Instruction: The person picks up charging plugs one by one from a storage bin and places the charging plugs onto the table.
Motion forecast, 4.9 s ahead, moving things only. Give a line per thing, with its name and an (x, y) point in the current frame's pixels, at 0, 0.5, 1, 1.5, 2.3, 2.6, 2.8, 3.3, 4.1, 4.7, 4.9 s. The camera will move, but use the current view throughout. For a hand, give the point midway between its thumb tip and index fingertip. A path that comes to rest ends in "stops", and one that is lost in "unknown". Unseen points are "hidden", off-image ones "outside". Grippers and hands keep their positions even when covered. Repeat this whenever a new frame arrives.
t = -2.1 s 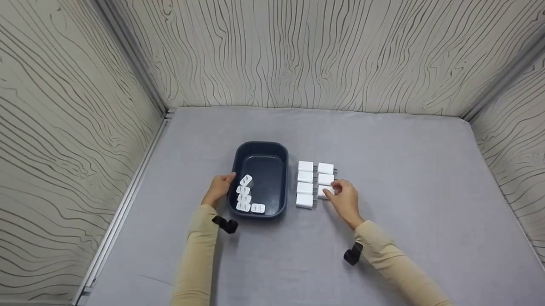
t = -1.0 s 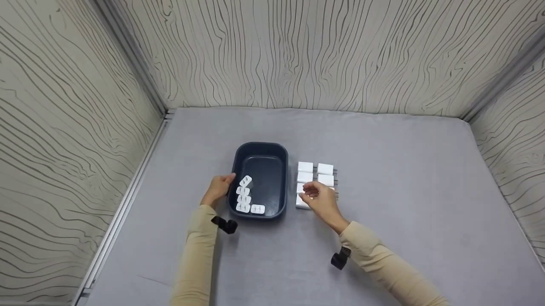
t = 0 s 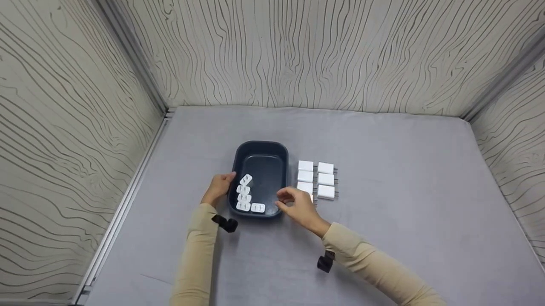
right hand: (282, 207) (272, 208) (267, 210) (263, 213) (261, 216) (262, 216) (262, 215) (262, 215) (265, 214) (271, 213) (272, 212)

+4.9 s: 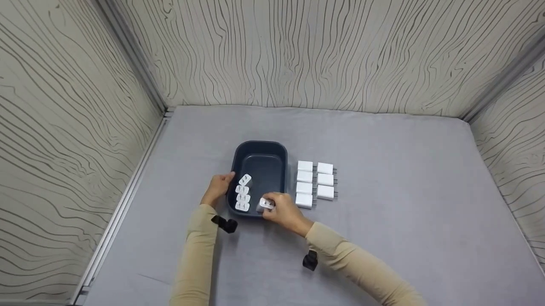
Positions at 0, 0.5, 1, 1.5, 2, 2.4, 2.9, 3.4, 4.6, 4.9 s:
white charging plug: (266, 205) (270, 204) (274, 201) (281, 196) (296, 193) (302, 196) (312, 201) (323, 203) stops
right hand: (271, 212) (275, 211) (279, 209) (290, 203) (306, 200) (313, 203) (322, 206) (335, 208) stops

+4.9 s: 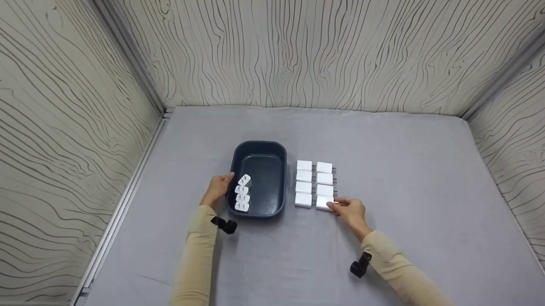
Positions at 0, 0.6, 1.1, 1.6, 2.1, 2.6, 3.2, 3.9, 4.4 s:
left hand: (237, 185) (240, 185) (239, 185) (242, 185) (237, 185) (244, 185) (249, 183) stops
right hand: (338, 210) (338, 210) (341, 208) (336, 208) (331, 208) (323, 207) (300, 200) (280, 199) (273, 194)

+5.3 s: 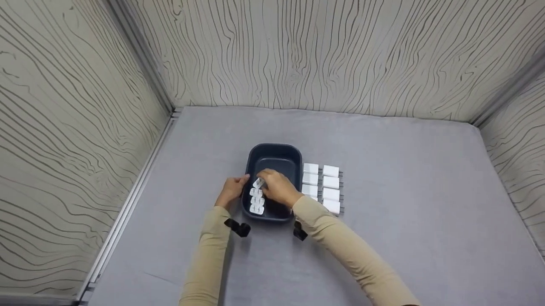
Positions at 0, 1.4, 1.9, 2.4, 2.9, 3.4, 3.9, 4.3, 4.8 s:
white charging plug: (258, 183) (259, 184) (262, 185) (266, 186) (269, 189) (273, 191) (283, 184) (292, 178) (307, 171)
right hand: (267, 190) (269, 192) (273, 193) (277, 195) (279, 197) (284, 200) (293, 192) (301, 185) (316, 178)

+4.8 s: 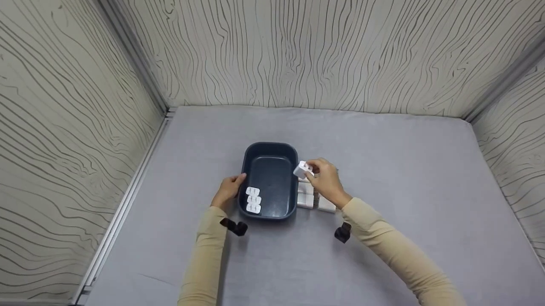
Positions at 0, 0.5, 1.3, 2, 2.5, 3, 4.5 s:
white charging plug: (302, 169) (317, 167) (335, 167) (345, 168) stops
right hand: (312, 176) (327, 174) (347, 174) (358, 175) (358, 178) (360, 181) (355, 183)

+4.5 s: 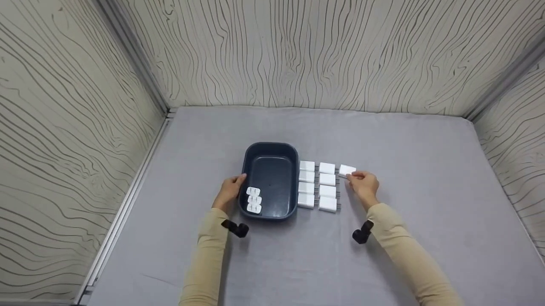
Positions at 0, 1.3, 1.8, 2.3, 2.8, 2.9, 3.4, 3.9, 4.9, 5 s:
right hand: (355, 183) (316, 192) (304, 196) (295, 195) (281, 200) (280, 201) (273, 200) (269, 197) (263, 199) (264, 199)

